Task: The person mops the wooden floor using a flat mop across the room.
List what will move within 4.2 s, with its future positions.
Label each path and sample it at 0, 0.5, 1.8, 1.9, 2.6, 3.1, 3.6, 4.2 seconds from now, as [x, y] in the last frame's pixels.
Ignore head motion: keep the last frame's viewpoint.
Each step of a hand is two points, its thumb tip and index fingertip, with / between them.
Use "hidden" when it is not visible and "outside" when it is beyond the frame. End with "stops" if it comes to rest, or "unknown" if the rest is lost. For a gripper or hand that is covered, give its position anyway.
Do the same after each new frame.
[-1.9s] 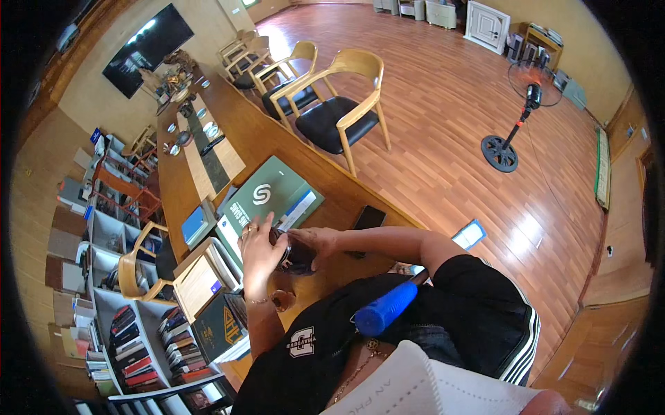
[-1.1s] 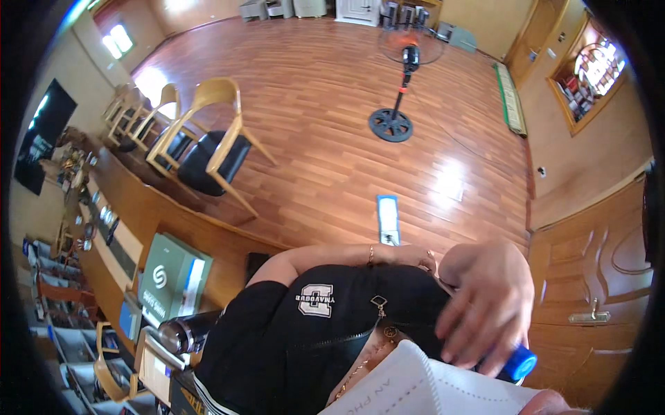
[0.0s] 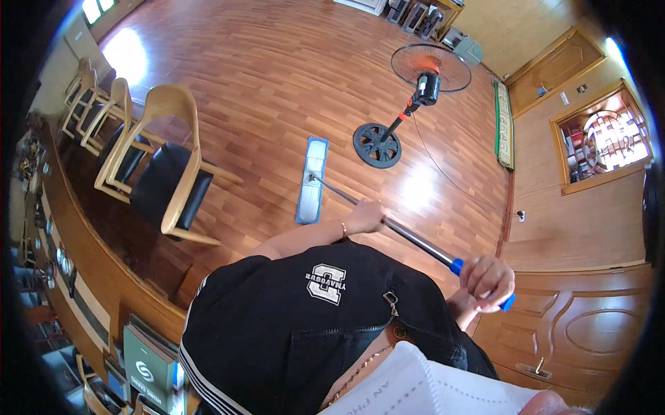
flat mop with blue grip: [391, 223] [374, 143] [304, 25] [307, 23] [322, 10] outside outside outside
left hand: [378, 223]/[379, 219] [362, 164]/[361, 162] [294, 48]/[294, 49] [297, 49]/[295, 51] [312, 32]/[311, 33] [349, 9]/[347, 9] [361, 5]/[360, 5] [372, 4]/[371, 7]
right hand: [487, 307]/[485, 303] [481, 156]/[481, 154] outside outside outside outside outside outside

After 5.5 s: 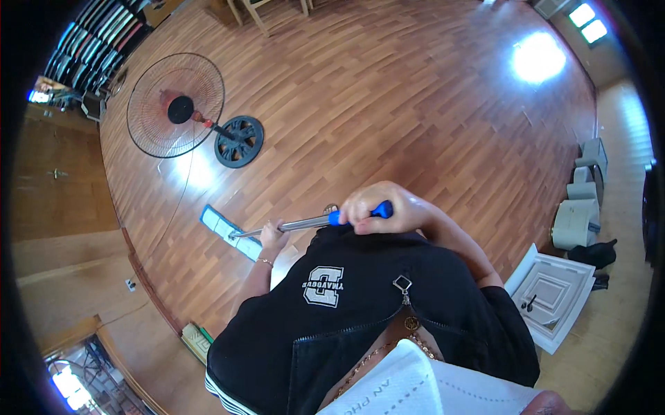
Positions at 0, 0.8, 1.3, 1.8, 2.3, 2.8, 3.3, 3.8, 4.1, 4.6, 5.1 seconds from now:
flat mop with blue grip: [289, 226] [489, 229] [493, 241] [416, 317] [294, 331] [385, 341] [495, 303] [529, 291] [517, 275] [508, 271] [488, 321]
left hand: [286, 229]/[283, 227] [469, 217]/[465, 214] [489, 235]/[483, 226] [417, 292]/[415, 286] [290, 310]/[287, 310] [370, 304]/[364, 303] [467, 282]/[465, 281] [509, 328]/[509, 294] [504, 330]/[505, 332] [524, 325]/[523, 327] [482, 405]/[484, 398]
right hand: [358, 234]/[370, 228] [529, 317]/[534, 319] [497, 312]/[505, 309] [501, 400]/[503, 379] [342, 369]/[346, 364] [453, 391]/[463, 385] [497, 411]/[505, 401] [486, 315]/[498, 302] [466, 283]/[470, 275] [477, 239]/[481, 244] [454, 294]/[459, 292]

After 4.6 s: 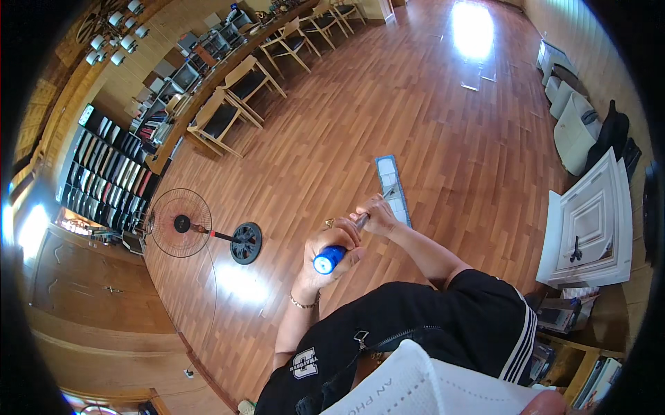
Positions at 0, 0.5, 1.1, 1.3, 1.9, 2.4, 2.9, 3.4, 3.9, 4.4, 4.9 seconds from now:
flat mop with blue grip: [363, 220] [355, 276] [390, 212] [406, 203] [332, 234] [312, 263] [295, 337] [336, 409] [345, 400] [350, 333] [451, 271]
left hand: [364, 254]/[351, 255] [318, 365]/[304, 347] [389, 257]/[382, 250] [399, 249]/[397, 240] [286, 275]/[276, 262] [245, 302]/[244, 284] [213, 364]/[216, 350] outside/[289, 414] [297, 404]/[301, 402] [249, 362]/[254, 342] [426, 324]/[417, 316]
right hand: [353, 217]/[366, 218] [358, 275]/[358, 270] [382, 210]/[388, 209] [401, 201]/[403, 200] [345, 232]/[354, 231] [336, 248]/[345, 258] [325, 316]/[333, 324] [359, 393]/[365, 399] [366, 391]/[371, 394] [371, 311]/[378, 321] [451, 261]/[457, 253]

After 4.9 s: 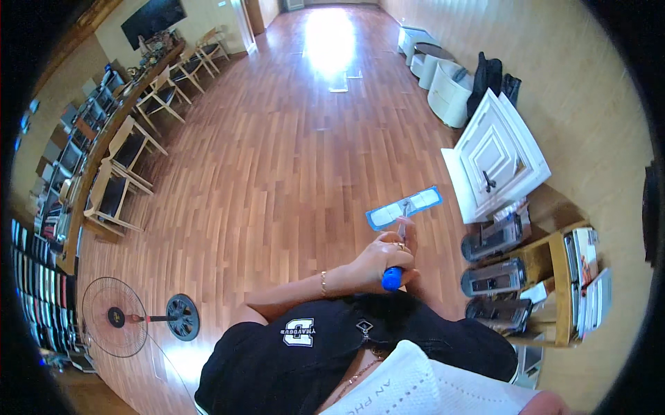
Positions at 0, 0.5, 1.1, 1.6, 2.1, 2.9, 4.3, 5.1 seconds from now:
flat mop with blue grip: [402, 230] [424, 195] [400, 234] [437, 266] [410, 274] [333, 413] [480, 221] [432, 212]
left hand: [414, 277]/[403, 275] [441, 218]/[436, 218] [482, 272]/[479, 219] [422, 265]/[411, 258] [393, 262]/[393, 260] [328, 399]/[327, 401] [467, 232]/[460, 227] [413, 219]/[410, 216]
right hand: [393, 229]/[394, 220] [410, 198]/[415, 196] [425, 258]/[420, 255] [565, 284]/[572, 267] [562, 298]/[543, 269] outside [543, 260]/[544, 249] [499, 238]/[501, 230]

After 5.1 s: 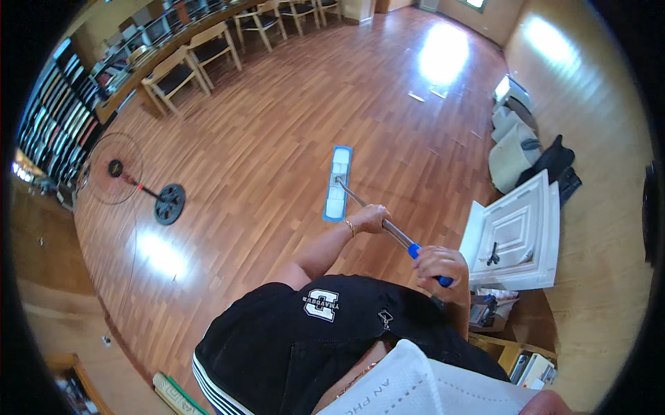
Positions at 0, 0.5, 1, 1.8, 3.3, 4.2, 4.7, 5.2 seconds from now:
flat mop with blue grip: [390, 226] [270, 271] [218, 343] [283, 258] [176, 282] [199, 226] [254, 140] [276, 114]
left hand: [383, 229]/[382, 225] [280, 269]/[276, 267] [230, 340]/[227, 343] [300, 258]/[299, 256] [193, 285]/[190, 286] [221, 230]/[217, 228] [267, 180]/[263, 165] [260, 202]/[254, 194]
right hand: [417, 283]/[425, 277] [318, 314]/[317, 300] [236, 343]/[237, 341] [333, 301]/[325, 273] [178, 283]/[182, 279] [190, 221]/[198, 218] [239, 163]/[247, 160] [267, 137]/[274, 135]

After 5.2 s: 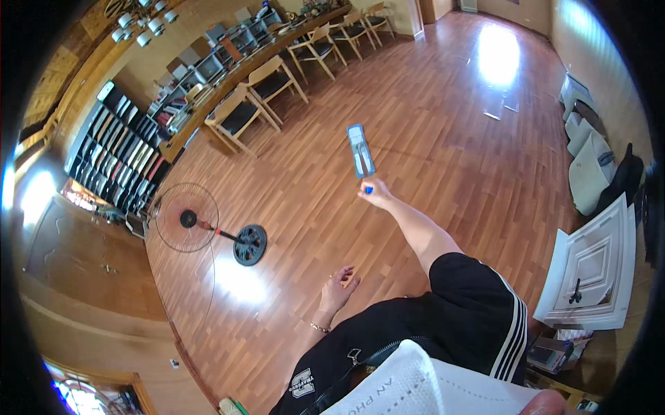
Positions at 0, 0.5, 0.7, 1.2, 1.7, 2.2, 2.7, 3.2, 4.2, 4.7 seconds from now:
flat mop with blue grip: [365, 170] [319, 231] [300, 278] [329, 290] [365, 241] [360, 253] [301, 338] [310, 351] [442, 223] [402, 293]
left hand: [359, 279]/[351, 268] [295, 292]/[269, 272] [266, 303]/[248, 284] [317, 345]/[316, 344] [360, 287]/[357, 280] [345, 307]/[341, 302] outside outside [416, 283]/[415, 271] [295, 352]/[297, 342]
right hand: [357, 197]/[365, 194] [279, 265]/[283, 251] [260, 310]/[257, 290] [332, 278]/[341, 274] [367, 236]/[368, 235] [369, 251]/[367, 248] [283, 372]/[285, 363] [287, 383]/[289, 379] [424, 243]/[423, 234] [361, 307]/[365, 301]

